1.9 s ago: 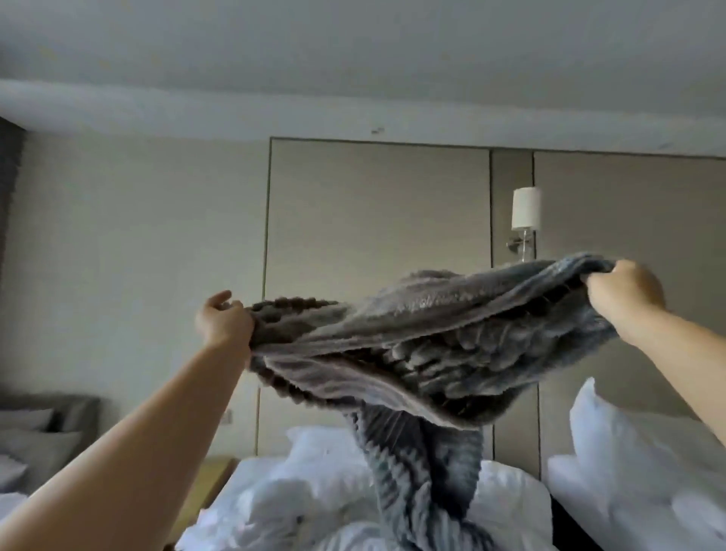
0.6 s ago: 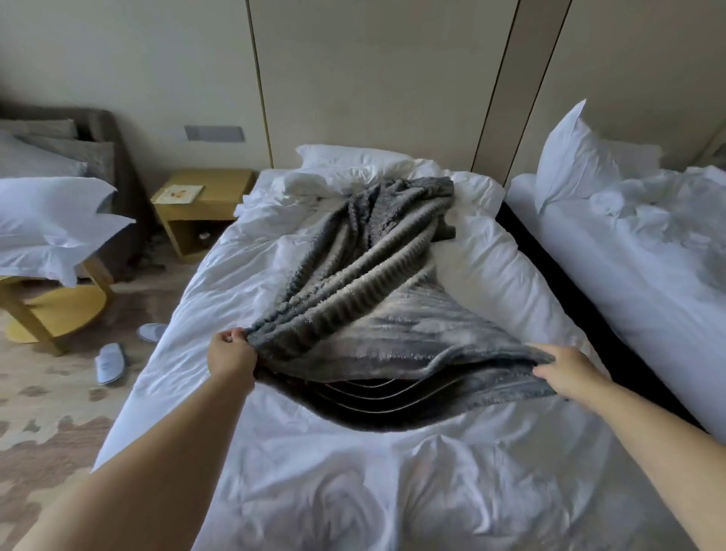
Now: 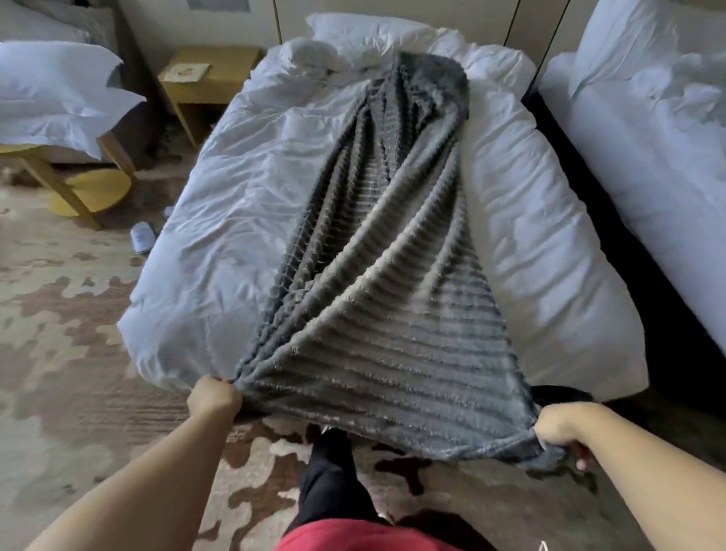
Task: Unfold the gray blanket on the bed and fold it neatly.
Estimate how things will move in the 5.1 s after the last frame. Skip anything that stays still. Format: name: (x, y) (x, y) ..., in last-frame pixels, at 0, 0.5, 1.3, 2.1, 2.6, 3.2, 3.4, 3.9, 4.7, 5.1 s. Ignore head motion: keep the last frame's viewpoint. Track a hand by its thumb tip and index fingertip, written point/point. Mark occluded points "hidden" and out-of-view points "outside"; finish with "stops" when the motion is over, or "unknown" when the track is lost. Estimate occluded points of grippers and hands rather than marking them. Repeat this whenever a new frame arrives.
gray ribbed plush blanket: (386, 290) (386, 225) (370, 188) (395, 184) (404, 154) (408, 146) (406, 136) (368, 126) (388, 187) (392, 159)
left hand: (227, 389)/(230, 392) (270, 357)/(271, 348) (368, 255)/(370, 249) (387, 243)/(367, 237) (416, 223)/(413, 227) (414, 207)/(412, 206) (397, 195)/(395, 193) (297, 203)/(301, 197) (331, 191)/(326, 201) (309, 145)/(311, 162)
right hand: (555, 440)/(553, 432) (479, 374)/(480, 377) (384, 231)/(392, 233) (405, 227)/(410, 227) (407, 198)/(419, 182) (440, 167)/(442, 173) (420, 137)/(418, 135) (321, 133)/(327, 129) (449, 219)/(443, 218) (468, 161)/(459, 163)

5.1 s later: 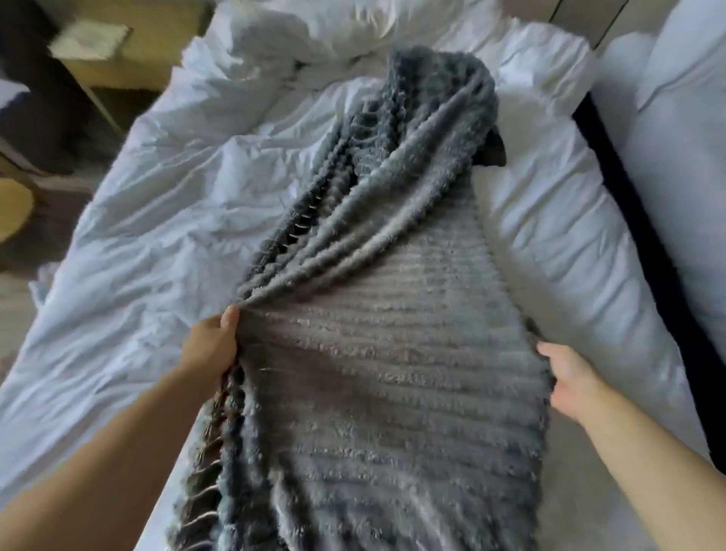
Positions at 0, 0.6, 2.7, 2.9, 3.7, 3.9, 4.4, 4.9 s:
gray ribbed plush blanket: (386, 329) (425, 390) (393, 402) (384, 382) (373, 291) (367, 271) (387, 306) (400, 262)
left hand: (231, 302)/(236, 329) outside unknown
right hand: (523, 343)/(506, 348) outside outside (501, 476)/(499, 486) (361, 255)/(356, 252) (282, 222)/(275, 219) (456, 315)/(445, 322) (617, 117)/(583, 119)

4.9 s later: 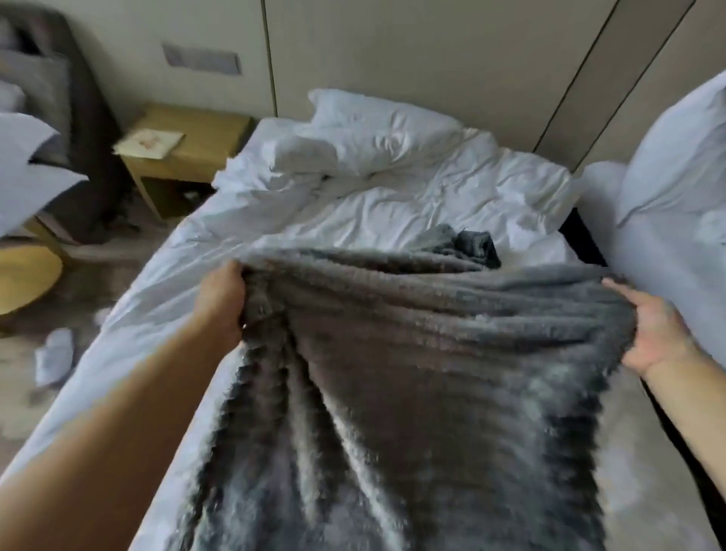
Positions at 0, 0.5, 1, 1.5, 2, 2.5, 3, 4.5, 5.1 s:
gray ribbed plush blanket: (420, 386) (486, 388) (546, 288) (429, 430) (412, 485) (409, 476) (418, 490) (432, 549) (458, 528)
left hand: (253, 263)/(276, 268) (301, 219)/(312, 216) (299, 18)/outside (284, 395)/(309, 365) (274, 498)/(278, 495) (337, 539)/(342, 533) (334, 431)/(320, 395) (344, 435)/(358, 449) (434, 427)/(405, 382)
right hand: (602, 284)/(575, 286) outside outside (630, 463)/(606, 412) (536, 547)/(532, 546) (411, 514)/(405, 513) (374, 449)/(378, 417) (532, 501)/(542, 464) (586, 419)/(587, 413)

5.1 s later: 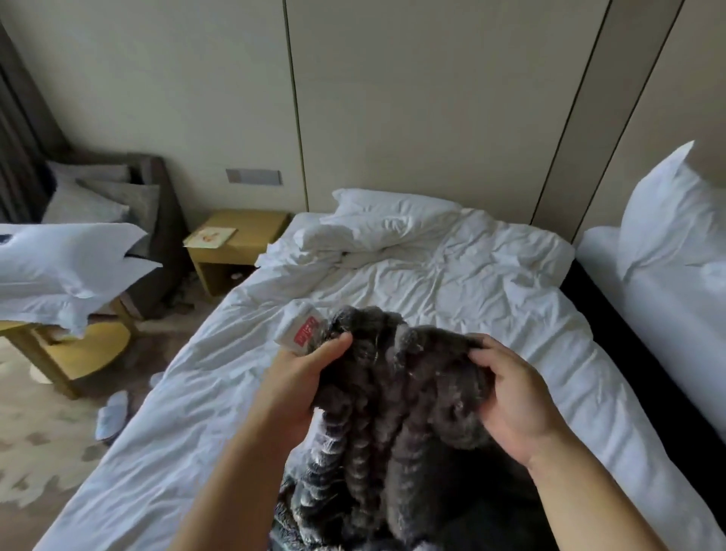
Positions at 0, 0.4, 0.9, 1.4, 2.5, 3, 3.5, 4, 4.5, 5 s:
gray ribbed plush blanket: (397, 443) (377, 465) (418, 532) outside (385, 525) (449, 533) (435, 508) (461, 475) (441, 477) (401, 432)
left hand: (357, 343)/(354, 337) (351, 335)/(352, 321) (317, 407)/(308, 397) (247, 497)/(244, 497) (375, 272)/(419, 391) (450, 386)/(470, 387) (422, 368)/(412, 379) (468, 242)/(503, 258) (459, 353)/(584, 217) (350, 250)/(395, 214)
right hand: (457, 355)/(449, 345) (377, 456)/(363, 420) outside (343, 518)/(325, 534) (427, 387)/(418, 377) (477, 434)/(475, 361) (481, 396)/(473, 417) (499, 302)/(484, 305) (439, 347)/(463, 294) (422, 413)/(387, 394)

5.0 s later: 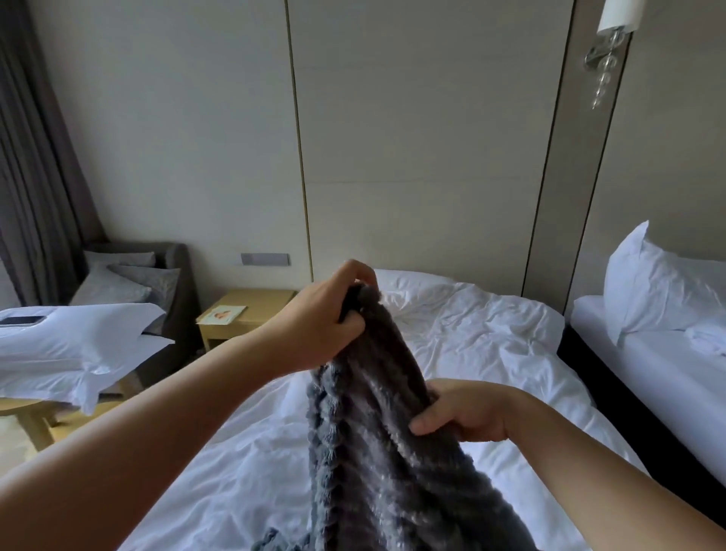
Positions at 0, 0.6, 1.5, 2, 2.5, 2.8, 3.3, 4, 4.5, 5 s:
gray ribbed plush blanket: (391, 454) (425, 347) (375, 399) (391, 491) outside outside (415, 517) (345, 340) (371, 451) (414, 512)
left hand: (350, 311)/(376, 287) (339, 193)/(342, 191) (337, 269)/(357, 236) (308, 321)/(318, 319) (361, 513)/(361, 518) outside (286, 495)/(276, 480) (79, 212)/(80, 213) (79, 255)/(94, 290) (232, 374)/(226, 374)
right hand: (406, 435)/(380, 423) (461, 239)/(469, 235) (431, 373)/(423, 383) (451, 490)/(462, 491) outside (436, 518)/(459, 502) (456, 364)/(465, 371) (528, 163)/(540, 180) (662, 281)/(645, 261) (551, 370)/(538, 324)

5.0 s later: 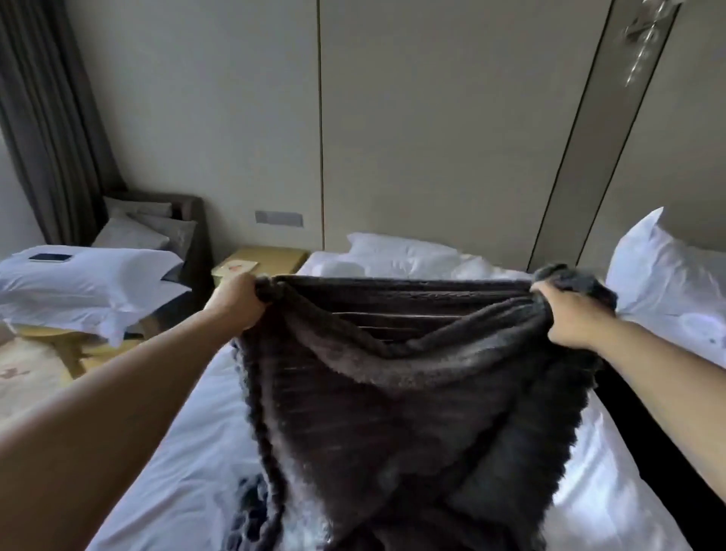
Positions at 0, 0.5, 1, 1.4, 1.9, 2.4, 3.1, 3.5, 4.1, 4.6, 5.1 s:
gray ribbed plush blanket: (414, 420) outside (413, 323) (404, 373) (396, 405) (388, 436) (401, 429) (404, 450) (392, 470) (395, 489) (392, 524)
left hand: (267, 303)/(262, 302) (327, 508)/(327, 531) (372, 245)/(362, 253) (355, 331)/(338, 331) (327, 427)/(312, 425) (304, 438)/(292, 454) (317, 366)/(291, 373) (301, 539)/(278, 541) (309, 437)/(284, 442) outside outside
right hand: (541, 320)/(536, 283) (497, 517)/(487, 511) (476, 272)/(490, 263) (455, 345)/(462, 343) (496, 453)/(506, 474) (472, 473)/(490, 489) (463, 375)/(470, 381) outside (478, 459)/(490, 486) outside outside

